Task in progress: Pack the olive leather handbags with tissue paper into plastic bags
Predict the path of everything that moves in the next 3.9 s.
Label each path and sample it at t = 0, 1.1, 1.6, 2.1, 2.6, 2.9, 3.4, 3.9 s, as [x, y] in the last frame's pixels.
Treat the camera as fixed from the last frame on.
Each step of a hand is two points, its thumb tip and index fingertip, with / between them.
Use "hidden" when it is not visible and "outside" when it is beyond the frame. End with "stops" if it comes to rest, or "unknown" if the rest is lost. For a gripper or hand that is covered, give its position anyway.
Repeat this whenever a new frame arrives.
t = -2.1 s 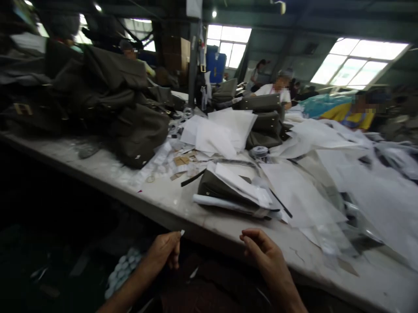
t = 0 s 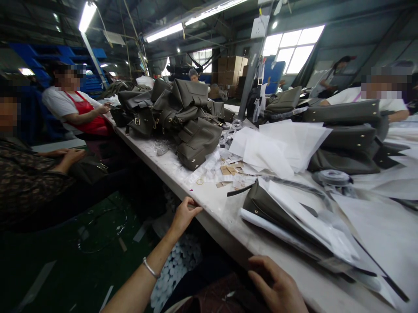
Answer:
olive handbag wrapped in tissue: [297, 226] [289, 211] [291, 217] [292, 218] [293, 216] [290, 213] [292, 218] [291, 221]
left hand: [202, 208]/[195, 205] [254, 225]/[268, 194] [255, 207]/[261, 205] [255, 214]/[262, 205] [252, 206]/[262, 207] [249, 206]/[258, 208] [250, 207]/[254, 206] [273, 198]/[270, 194]
right hand: [251, 271]/[249, 265] [276, 220]/[277, 198] [280, 225]/[264, 206] [277, 223]/[264, 206] [269, 220]/[269, 205] [275, 208]/[278, 195] [264, 214]/[268, 201] [263, 214]/[266, 203]

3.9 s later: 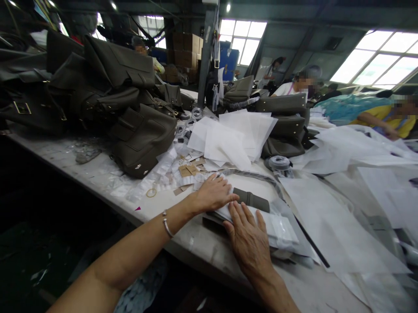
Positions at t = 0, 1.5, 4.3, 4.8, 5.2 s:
translucent wrapping strip: hidden hidden hidden [349, 240] [355, 255]
left hand: [235, 199]/[232, 193] [224, 221]/[235, 212] unknown
right hand: [227, 219]/[230, 205] [233, 229]/[236, 208] [308, 198]/[298, 186] [317, 204]/[318, 206] [343, 239]/[342, 242]

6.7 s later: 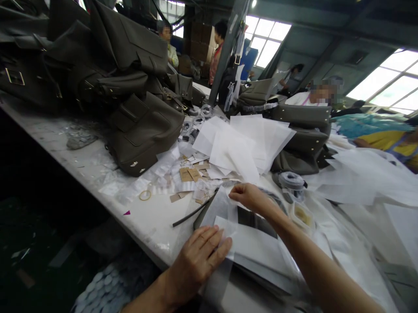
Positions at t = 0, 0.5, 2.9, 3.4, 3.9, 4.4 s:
olive handbag wrapped in tissue: [245, 245] [251, 249] [263, 219] [286, 253] [296, 276] [286, 274]
translucent wrapping strip: [225, 239] [223, 254] [207, 246] [236, 272] [240, 281] [241, 292]
left hand: [218, 255]/[232, 243] [218, 253]/[232, 243] [192, 230]/[203, 211] [227, 245]/[246, 235] [225, 254]/[254, 251] [238, 258]/[254, 253]
right hand: [231, 197]/[232, 201] [225, 202]/[226, 205] [220, 227]/[213, 220] [237, 248]/[235, 239] [236, 270]/[242, 298] outside

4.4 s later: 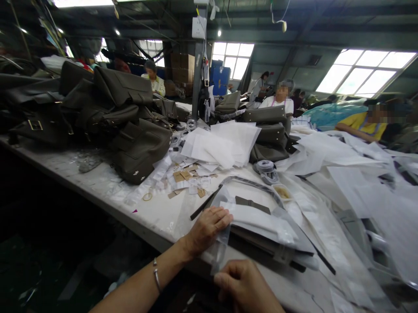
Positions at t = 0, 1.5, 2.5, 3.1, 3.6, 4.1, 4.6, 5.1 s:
olive handbag wrapped in tissue: [255, 224] [241, 208] [240, 210] [239, 211] [240, 207] [239, 206] [242, 209] [242, 212]
translucent wrapping strip: [222, 239] [216, 214] [218, 219] [216, 217] [215, 223] [217, 218] [217, 219] [216, 213]
left hand: [222, 224]/[233, 217] [214, 216]/[225, 208] [205, 214]/[220, 208] [218, 216]/[225, 213] [218, 216]/[223, 212] [215, 215]/[225, 208] [216, 218]/[226, 213] [219, 236]/[220, 209]
right hand: [215, 268]/[222, 285] [236, 210]/[241, 203] [227, 216]/[222, 205] [227, 217]/[222, 202] [216, 251]/[212, 248] [215, 252]/[213, 260] [216, 250]/[215, 258] [217, 209]/[219, 215]

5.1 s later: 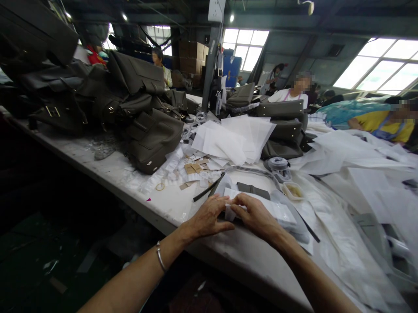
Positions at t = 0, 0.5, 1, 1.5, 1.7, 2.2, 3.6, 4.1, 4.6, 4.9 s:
olive handbag wrapped in tissue: [257, 209] [256, 208] [257, 208] [257, 207] [258, 208] [257, 209] [251, 202] [252, 202] [254, 207] [255, 209]
translucent wrapping strip: [230, 208] [230, 207] [230, 205] [230, 202] [231, 202] [229, 200] [229, 194] [228, 194] [229, 200] [230, 200]
piece of clear tape: hidden hidden hidden hidden hidden hidden hidden outside [328, 228] [232, 196]
left hand: [232, 230]/[234, 204] [228, 217]/[234, 212] [227, 211]/[232, 212] [230, 205]/[228, 207] [230, 205]/[228, 204] [239, 217]/[238, 206] [233, 213]/[239, 204] stops
right hand: [232, 204]/[234, 210] [234, 208]/[229, 210] [234, 214]/[234, 220] [234, 199]/[235, 207] [235, 197]/[235, 202] [236, 197]/[236, 202] outside outside [331, 236]/[338, 239] [239, 198]/[239, 200]

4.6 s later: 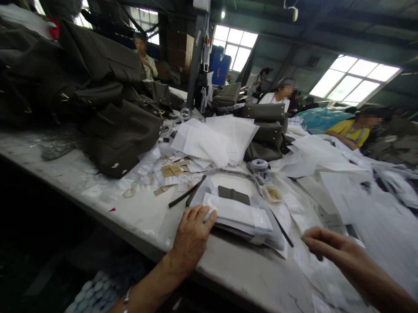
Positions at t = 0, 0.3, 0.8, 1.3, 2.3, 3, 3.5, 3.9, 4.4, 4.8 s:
olive handbag wrapped in tissue: [234, 213] [235, 216] [236, 216] [237, 213] [223, 230] [217, 232] [213, 226] [215, 229] [213, 219] [213, 219]
translucent wrapping strip: [209, 206] [210, 206] [210, 213] [211, 207] [197, 227] [195, 233] [200, 231] [199, 233] [197, 223] [197, 223]
piece of clear tape: [302, 237] [210, 205] [209, 206] [211, 203] hidden hidden hidden hidden hidden hidden
brown paper hang tag: hidden hidden hidden hidden hidden hidden [174, 170] [174, 170] [191, 173] [193, 184]
left hand: [206, 223]/[217, 213] [208, 222]/[217, 213] [208, 220]/[216, 211] [208, 221]/[216, 213] [221, 214]/[221, 203] [208, 190]/[208, 188] [168, 165]/[172, 162] [175, 162]/[172, 162] [196, 156]/[195, 162] [202, 168]/[205, 172]
right hand: [305, 245]/[311, 247] [218, 207]/[217, 209] [215, 208]/[214, 203] [215, 191]/[214, 180] [269, 247]/[263, 236] [248, 227]/[241, 223] [250, 208]/[248, 201] [224, 192]/[220, 186] [214, 167]/[213, 169] [202, 165]/[202, 169]

